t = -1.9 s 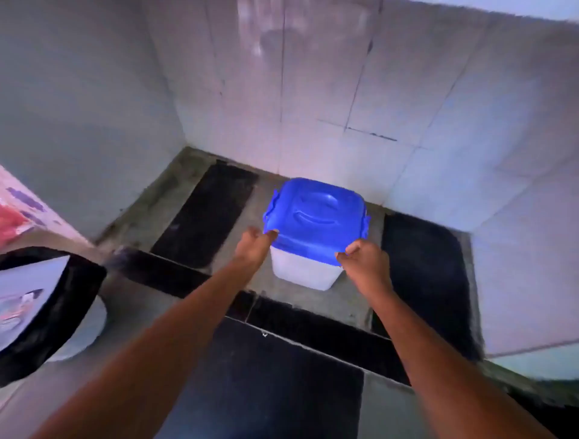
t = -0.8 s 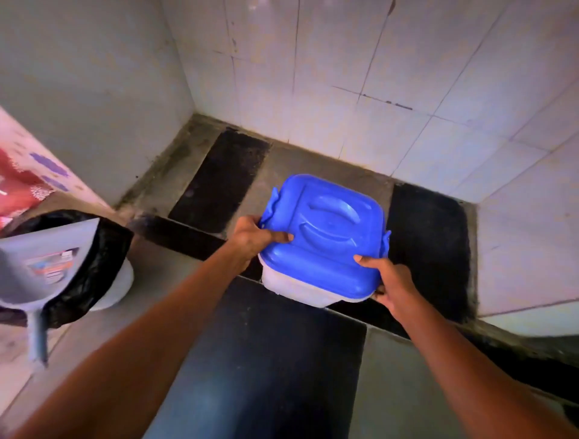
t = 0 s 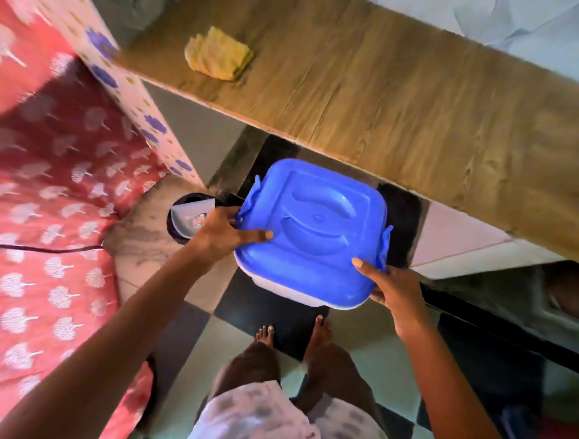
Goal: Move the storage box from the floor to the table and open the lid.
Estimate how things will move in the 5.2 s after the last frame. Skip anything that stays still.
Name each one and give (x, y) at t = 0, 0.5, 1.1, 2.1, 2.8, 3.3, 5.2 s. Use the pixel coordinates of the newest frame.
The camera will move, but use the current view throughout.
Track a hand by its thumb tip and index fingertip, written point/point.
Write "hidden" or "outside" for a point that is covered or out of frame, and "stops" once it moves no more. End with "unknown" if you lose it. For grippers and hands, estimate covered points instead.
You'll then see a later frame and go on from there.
translucent white storage box: (306, 270) (332, 168) (472, 2) outside outside stops
blue plastic lid: (315, 231) (364, 83) outside outside outside outside hidden
left hand: (274, 234)/(262, 221) (284, 85)/(271, 82) outside outside outside outside outside
right hand: (357, 259)/(368, 277) (467, 128)/(434, 180) outside outside outside outside unknown

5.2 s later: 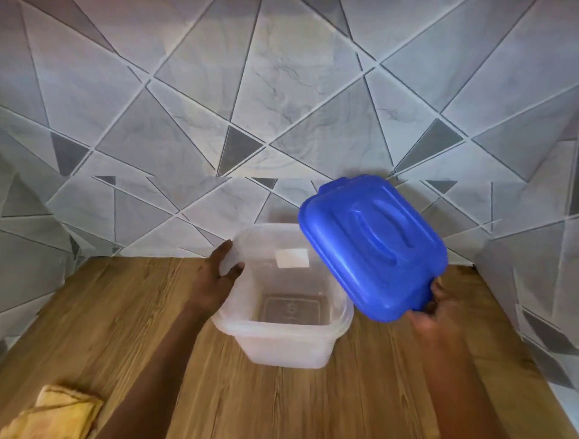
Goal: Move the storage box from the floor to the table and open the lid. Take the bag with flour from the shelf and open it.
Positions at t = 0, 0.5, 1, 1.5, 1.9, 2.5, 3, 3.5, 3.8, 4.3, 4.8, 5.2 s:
blue plastic lid: hidden hidden (413, 323) (393, 331) stops
left hand: (240, 264)/(230, 244) (231, 270)/(226, 244) (231, 271)/(226, 245) (227, 269)/(228, 249) (177, 223)/(179, 207) outside unknown

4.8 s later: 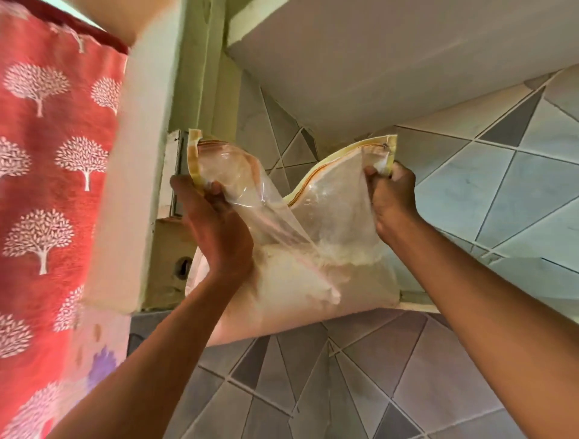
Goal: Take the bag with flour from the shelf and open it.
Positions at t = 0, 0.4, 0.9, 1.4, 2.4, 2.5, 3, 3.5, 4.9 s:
clear zip bag of flour: (294, 249) (261, 316) outside outside outside outside outside outside outside
left hand: (206, 197)/(207, 190) (136, 236)/(136, 231) (239, 422)/(238, 418) outside outside outside outside outside outside
right hand: (364, 174)/(360, 169) (338, 227)/(331, 218) (428, 411)/(420, 405) outside outside outside outside outside outside

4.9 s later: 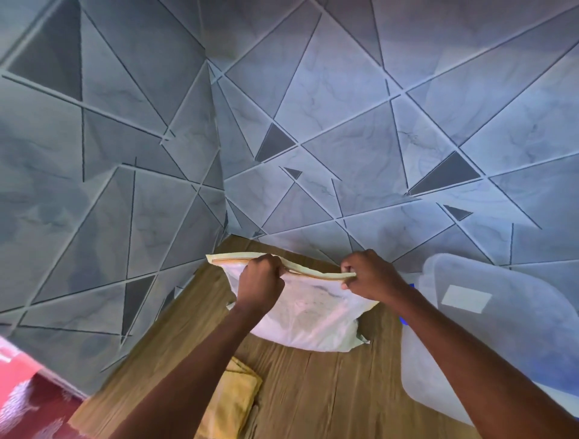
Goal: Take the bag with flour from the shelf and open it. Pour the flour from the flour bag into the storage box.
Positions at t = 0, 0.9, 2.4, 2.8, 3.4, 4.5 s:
clear zip bag of flour: (303, 303) (282, 300) (276, 250) (299, 208) (362, 205) (399, 206)
left hand: (271, 276)/(281, 276) (201, 263)/(211, 258) unknown
right hand: (342, 289)/(349, 279) (278, 283)/(282, 264) (305, 227)/(294, 226) (339, 160)/(350, 173) (431, 147)/(454, 173) (475, 171)/(491, 192)

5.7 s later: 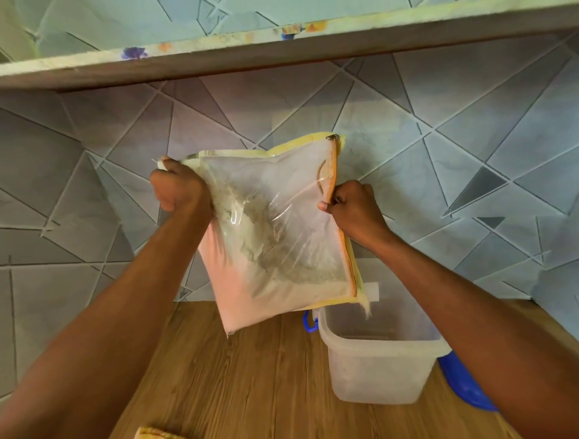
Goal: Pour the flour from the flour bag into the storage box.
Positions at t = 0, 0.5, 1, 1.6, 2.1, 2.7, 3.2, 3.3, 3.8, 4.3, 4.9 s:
clear zip bag of flour: (271, 231) (282, 229) (288, 224) (305, 216) (315, 214) (328, 208) (338, 209) (340, 209) (334, 214) (332, 212) (336, 209)
left hand: (163, 157)/(173, 173) (175, 145)/(187, 162) (188, 134)/(200, 151) (214, 116)/(216, 132) (222, 113)/(225, 129) (249, 99)/(249, 118) (266, 94)/(258, 113) (269, 92)/(260, 112) (260, 96)/(251, 118) (262, 100)/(252, 118) (256, 100)/(249, 121)
right hand: (322, 203)/(337, 212) (329, 206)/(338, 209) (340, 211)/(347, 207) (351, 222)/(363, 210) (362, 224)/(373, 220) (377, 225)/(389, 225) (383, 230)/(393, 228) (388, 230)/(396, 228) (382, 230)/(391, 231) (377, 232)/(385, 230) (382, 223)/(392, 224)

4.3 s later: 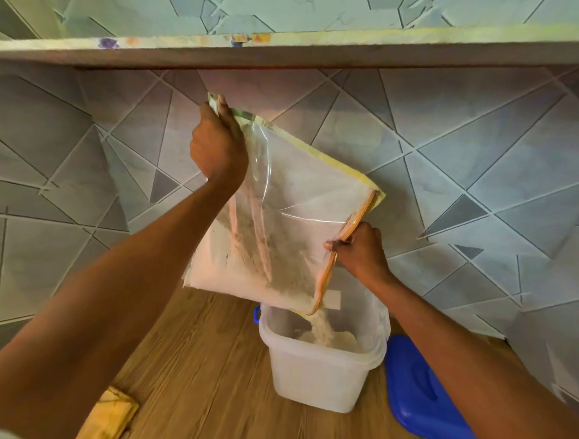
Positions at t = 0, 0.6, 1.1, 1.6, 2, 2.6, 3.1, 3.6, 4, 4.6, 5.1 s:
clear zip bag of flour: (279, 213) (283, 210) (284, 209) (286, 206) (281, 211) (284, 210) (286, 209) (287, 220) (280, 227) (271, 222) (271, 220)
left hand: (216, 99)/(213, 114) (212, 98)/(212, 117) (210, 99)/(210, 116) (205, 101)/(204, 114) (208, 101)/(206, 117) (210, 107)/(207, 122) (218, 106)/(215, 122) (231, 101)/(230, 121) (229, 103)/(237, 125) (195, 130)/(218, 146) (197, 278)/(210, 279)
right hand: (326, 239)/(335, 239) (333, 232)/(339, 234) (332, 229)/(335, 234) (330, 227)/(336, 231) (329, 230)/(335, 230) (332, 227)/(334, 224) (337, 240)/(347, 228) (295, 170)/(311, 130) (256, 149)/(269, 146) (239, 134)/(261, 146) (247, 132)/(260, 142)

